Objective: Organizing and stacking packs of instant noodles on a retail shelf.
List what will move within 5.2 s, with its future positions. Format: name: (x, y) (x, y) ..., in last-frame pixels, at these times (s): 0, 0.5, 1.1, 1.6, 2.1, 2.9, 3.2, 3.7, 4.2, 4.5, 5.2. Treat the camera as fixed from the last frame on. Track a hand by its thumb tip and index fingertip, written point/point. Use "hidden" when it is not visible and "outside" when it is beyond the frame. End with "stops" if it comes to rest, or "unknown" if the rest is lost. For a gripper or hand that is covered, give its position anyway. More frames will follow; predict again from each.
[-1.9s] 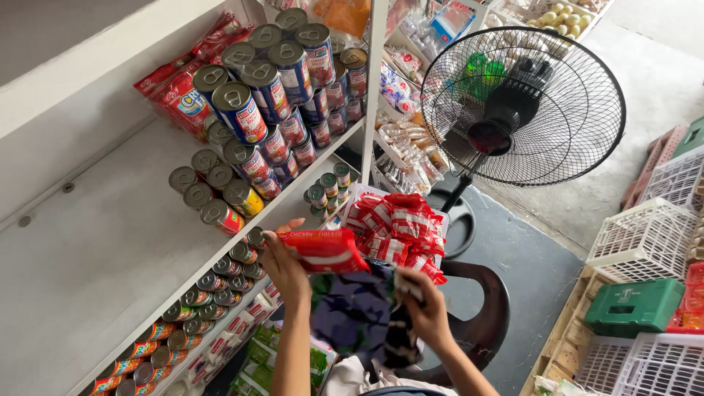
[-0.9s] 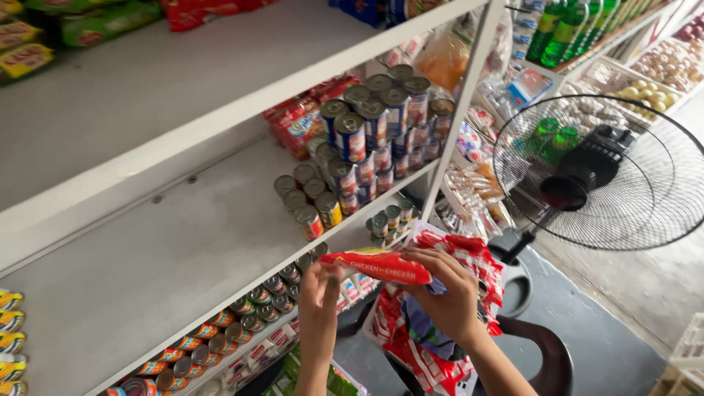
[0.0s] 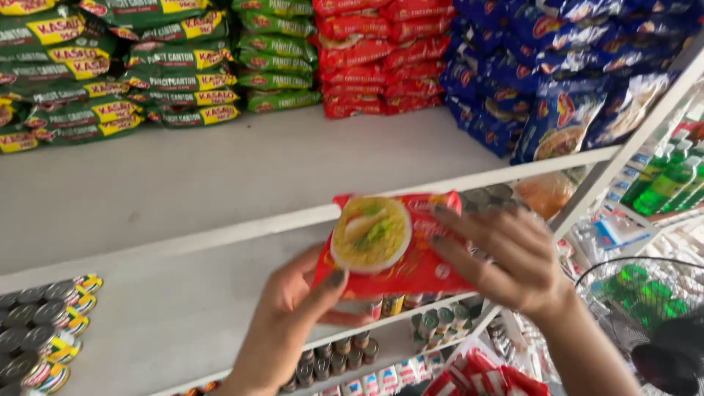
red chicken noodle pack: (394, 246) (423, 48) (403, 92) (405, 103) (410, 103) (411, 104) (423, 98) (440, 87) hidden hidden hidden
left hand: (342, 274)/(359, 240) (393, 70)/(399, 47) (386, 103)/(385, 91) (397, 119)/(382, 99) (394, 114)/(392, 103) (395, 118)/(402, 95) (393, 119)/(415, 101) (493, 200)/(509, 183) (485, 350)/(493, 347) (477, 363)/(483, 362) (447, 394)/(439, 371)
right hand: (434, 259)/(437, 234) (471, 60)/(458, 25) (431, 97)/(425, 86) (438, 120)/(410, 82) (437, 115)/(417, 93) (437, 116)/(424, 95) (440, 117)/(431, 80) (519, 254)/(511, 220) (522, 372)/(519, 346) outside/(491, 367) outside

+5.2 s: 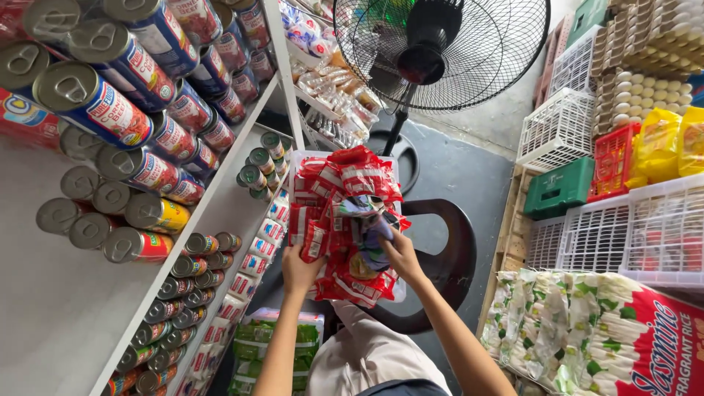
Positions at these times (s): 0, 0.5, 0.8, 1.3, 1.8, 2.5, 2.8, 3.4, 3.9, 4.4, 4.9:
red chicken noodle pack: (313, 239) (322, 236) (302, 269) (342, 289) (342, 271) (333, 282) (330, 287) (329, 279) (314, 273) (205, 322) hidden
purple patterned cloth: (371, 231) (331, 301) (330, 301) (372, 264) (412, 311) (339, 303) (354, 291) (369, 223) (363, 243) (281, 353) (281, 353)
left hand: (325, 258)/(308, 245) (327, 278)/(314, 250) (337, 301)/(317, 265) (347, 321)/(335, 269) (346, 281)/(316, 248) (317, 295)/(326, 261) (348, 297)/(333, 257) (297, 286)/(314, 257) (286, 271)/(306, 246) (193, 308)/(210, 275) unknown
right hand: (380, 237)/(377, 226) (335, 308)/(319, 278) (329, 295)/(312, 266) (381, 233)/(369, 241) (372, 262)/(378, 231) (339, 297)/(324, 261) (358, 263)/(346, 236) (372, 216)/(369, 211) (350, 251)/(348, 213) (257, 317)/(246, 248) unknown

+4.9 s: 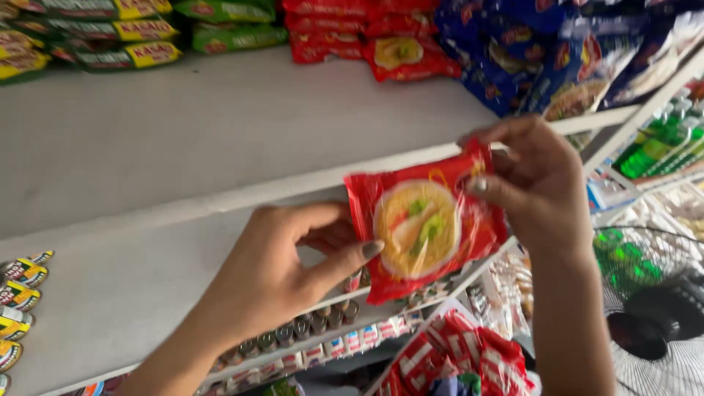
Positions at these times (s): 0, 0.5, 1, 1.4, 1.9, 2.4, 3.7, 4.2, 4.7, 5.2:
red chicken noodle pack: (407, 57) (407, 57) (407, 57) (407, 57) (407, 57) (389, 59) (442, 44) hidden hidden hidden
red chicken noodle pack: (427, 223) (337, 64) (321, 76) (318, 79) (326, 74) (325, 74) (358, 50) hidden hidden hidden
purple patterned cloth: (453, 386) (453, 386) (453, 386) (453, 386) (453, 386) (453, 386) (453, 386) (453, 386) outside outside
left hand: (370, 251)/(366, 233) (291, 68)/(291, 71) (287, 84)/(281, 77) (277, 85)/(273, 72) (322, 92)/(304, 82) (321, 114)/(313, 68) (462, 288)/(467, 253) (466, 386)/(472, 360) (455, 390)/(450, 379) (441, 369)/(429, 350)
right hand: (473, 181)/(489, 142) (358, 40)/(369, 37) (339, 51)/(345, 43) (349, 113)/(325, 59) (362, 108)/(340, 59) (403, 117)/(373, 56) (480, 294)/(491, 247) outside outside outside

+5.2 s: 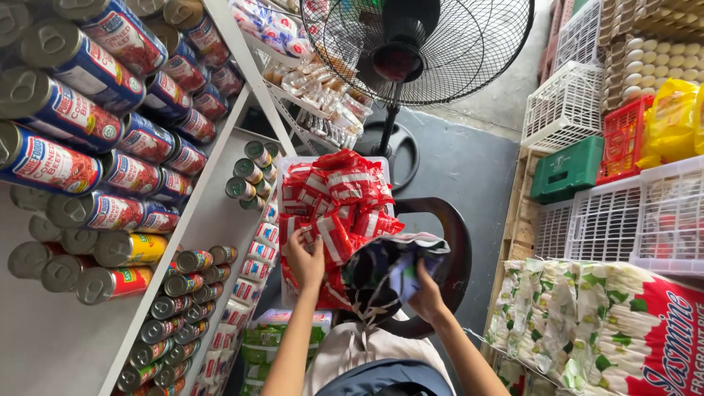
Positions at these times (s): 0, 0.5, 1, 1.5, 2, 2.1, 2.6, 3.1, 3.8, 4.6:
red chicken noodle pack: (329, 239) (326, 248) (332, 249) (352, 265) (349, 260) (356, 255) (338, 230) (341, 309) (331, 266) (316, 264)
purple patterned cloth: (394, 270) (422, 250) (353, 238) (379, 227) (392, 255) (392, 265) (358, 271) (337, 244) (371, 226) (372, 227)
left hand: (319, 237)/(300, 230) (330, 249)/(318, 245) (347, 267)/(340, 245) (349, 266)/(350, 248) (319, 255)/(322, 236) (335, 249)/(324, 223) (345, 266)/(329, 222) (333, 273)/(323, 245) (322, 274)/(314, 237) (282, 277)/(290, 245)
right hand: (423, 261)/(401, 261) (445, 254)/(420, 246) (347, 262)/(347, 229) (376, 231)/(372, 232) (403, 231)/(371, 230) (407, 237)/(373, 232) (373, 284)/(363, 260) (347, 295)/(329, 255) (366, 244)/(365, 232) (333, 303)/(326, 256)

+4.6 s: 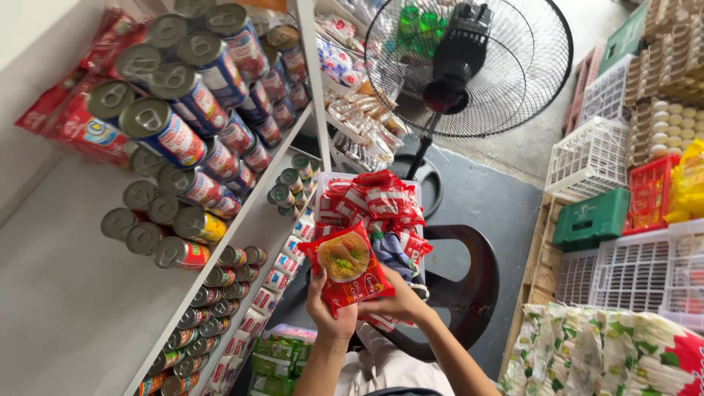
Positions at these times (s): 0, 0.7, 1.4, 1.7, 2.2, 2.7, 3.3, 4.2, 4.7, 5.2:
red chicken noodle pack: (348, 268) (237, 307) hidden outside outside outside outside outside outside outside
left hand: (319, 273)/(327, 248) (178, 395)/(167, 349) unknown
right hand: (358, 308)/(356, 264) (311, 282)/(296, 248) unknown

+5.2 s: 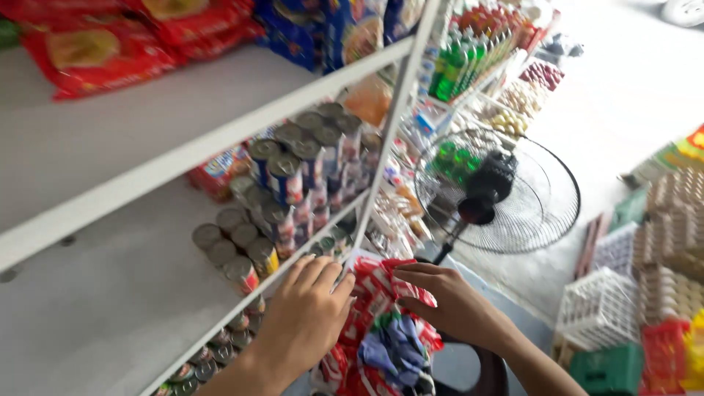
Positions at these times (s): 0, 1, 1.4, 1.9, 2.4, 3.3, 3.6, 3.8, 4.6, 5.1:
red chicken noodle pack: hidden (370, 299) (360, 307) (345, 328) (397, 329) (375, 328) (368, 328) (364, 328) (371, 310) (355, 314)
purple patterned cloth: (393, 350) (393, 329) (407, 340) (384, 316) (415, 326) (399, 314) (405, 312) (405, 305) (415, 292) (416, 304)
left hand: (349, 304)/(350, 277) (372, 309)/(361, 290) (364, 310)/(356, 297) (353, 378)/(346, 353) (390, 332)/(384, 310) (389, 324)/(384, 296) (371, 337)/(371, 312) (361, 330)/(364, 317) (342, 310)/(361, 296) (299, 327)/(321, 302)
right hand: (399, 302)/(391, 272) (381, 356)/(377, 328) (424, 343)/(415, 351) (377, 311)/(371, 298) (415, 306)/(405, 319) (391, 322)/(395, 285) (406, 301)/(405, 276) (408, 289)/(397, 292) (389, 307)/(406, 284) (382, 313)/(385, 302)

